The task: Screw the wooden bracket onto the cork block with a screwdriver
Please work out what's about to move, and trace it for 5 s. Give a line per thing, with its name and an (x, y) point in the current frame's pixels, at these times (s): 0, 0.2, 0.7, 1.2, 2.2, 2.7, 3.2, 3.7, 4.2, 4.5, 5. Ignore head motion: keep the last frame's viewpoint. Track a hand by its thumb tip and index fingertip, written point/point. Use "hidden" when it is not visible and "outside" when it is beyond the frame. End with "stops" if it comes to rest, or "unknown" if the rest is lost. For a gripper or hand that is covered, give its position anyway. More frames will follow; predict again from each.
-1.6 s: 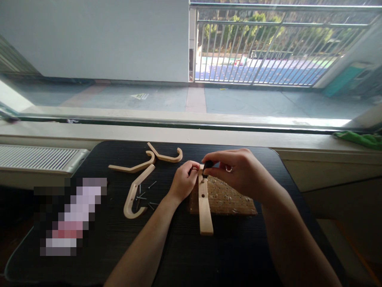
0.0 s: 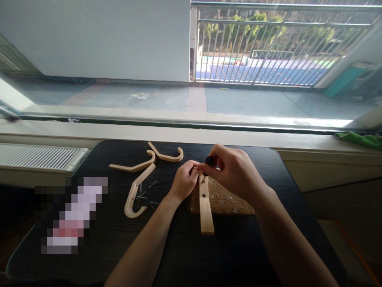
right hand: (199, 165)/(212, 164) (198, 166)/(210, 164) (200, 168)/(214, 164) (199, 168)/(199, 161) (212, 168)/(198, 161) (209, 169)/(200, 165) (209, 169)/(203, 162) (208, 169)/(208, 164) (207, 170)/(214, 168) (207, 169)/(215, 169) (207, 167)/(218, 170)

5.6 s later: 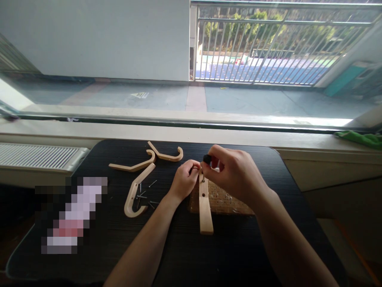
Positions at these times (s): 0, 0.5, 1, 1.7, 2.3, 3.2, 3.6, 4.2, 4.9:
right hand: (205, 164)/(212, 166) (206, 166)/(196, 153) (211, 168)/(199, 162) (211, 168)/(207, 164) (210, 168)/(216, 169) (207, 163)/(216, 167) (206, 163)/(216, 167) (201, 168)/(200, 159) (209, 170)/(197, 165)

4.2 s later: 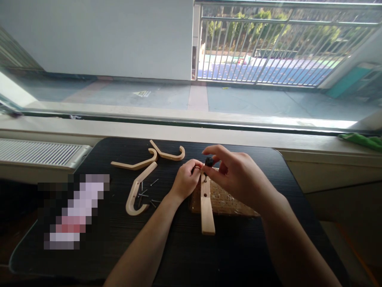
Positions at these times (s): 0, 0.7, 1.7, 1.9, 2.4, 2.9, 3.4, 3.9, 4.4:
black-handled screwdriver: (208, 163) (208, 167) (209, 168) (209, 168) (210, 168) (209, 171) (209, 172) (208, 174) (208, 176)
right hand: (204, 168)/(203, 158) (212, 169)/(199, 165) (212, 169)/(203, 166) (212, 168)/(204, 166) (212, 169)/(207, 168) (213, 169)/(221, 175) (212, 168)/(219, 171) (206, 168)/(218, 171) (204, 167)/(220, 173)

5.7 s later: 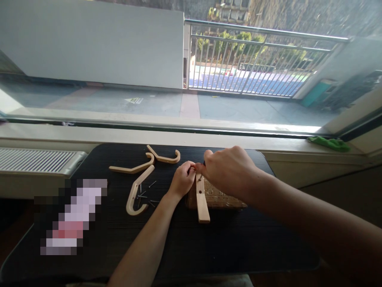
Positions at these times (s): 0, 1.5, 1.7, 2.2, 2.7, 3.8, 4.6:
black-handled screwdriver: (202, 170) (229, 163) (232, 166) (248, 169) (249, 172) stops
left hand: (193, 168)/(197, 171) (193, 169)/(198, 171) (193, 169)/(197, 171) (154, 179)/(156, 180) (138, 188)/(139, 187) (147, 183)/(147, 181) (145, 186)/(145, 186)
right hand: (204, 166)/(209, 168) (237, 164)/(234, 162) (241, 164)/(238, 164) (259, 163)/(252, 164) (258, 165)/(252, 166) stops

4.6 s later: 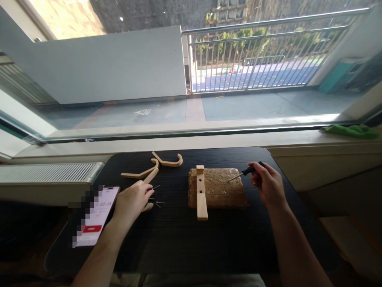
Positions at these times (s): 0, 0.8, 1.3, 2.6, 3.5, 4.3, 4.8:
black-handled screwdriver: (247, 171) (246, 172) (245, 172) (233, 170) (205, 170) (203, 170) (202, 173)
small metal screw: hidden (163, 187) (191, 190) (203, 189) (203, 191) (203, 190) hidden
left hand: (151, 189)/(153, 189) (159, 187)/(160, 188) (189, 187)/(190, 187) (202, 192)/(206, 187) (201, 192)/(204, 187) (201, 191)/(204, 190) (202, 191)/(203, 194)
right hand: (253, 163)/(249, 165) (253, 163)/(248, 165) (253, 164)/(248, 166) (236, 159)/(233, 162) (201, 168)/(202, 170) (198, 175)/(198, 174) (197, 178)/(196, 176)

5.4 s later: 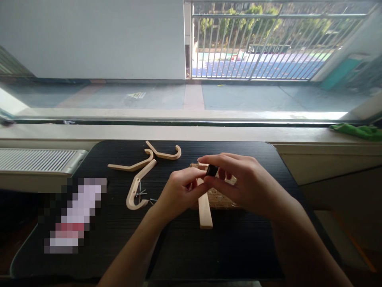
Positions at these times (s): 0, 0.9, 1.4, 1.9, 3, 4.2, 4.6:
black-handled screwdriver: (211, 171) (206, 178) stops
left hand: (211, 182)/(211, 181) (206, 186)/(200, 197) (206, 187)/(205, 184) (208, 188)/(206, 187) (208, 186)/(205, 189) (203, 186)/(187, 185) (204, 190)/(201, 178)
right hand: (209, 178)/(198, 163) (211, 178)/(194, 172) (212, 177)/(197, 172) (210, 179)/(201, 177) (215, 178)/(196, 178) (213, 177)/(194, 174) (210, 177)/(197, 175)

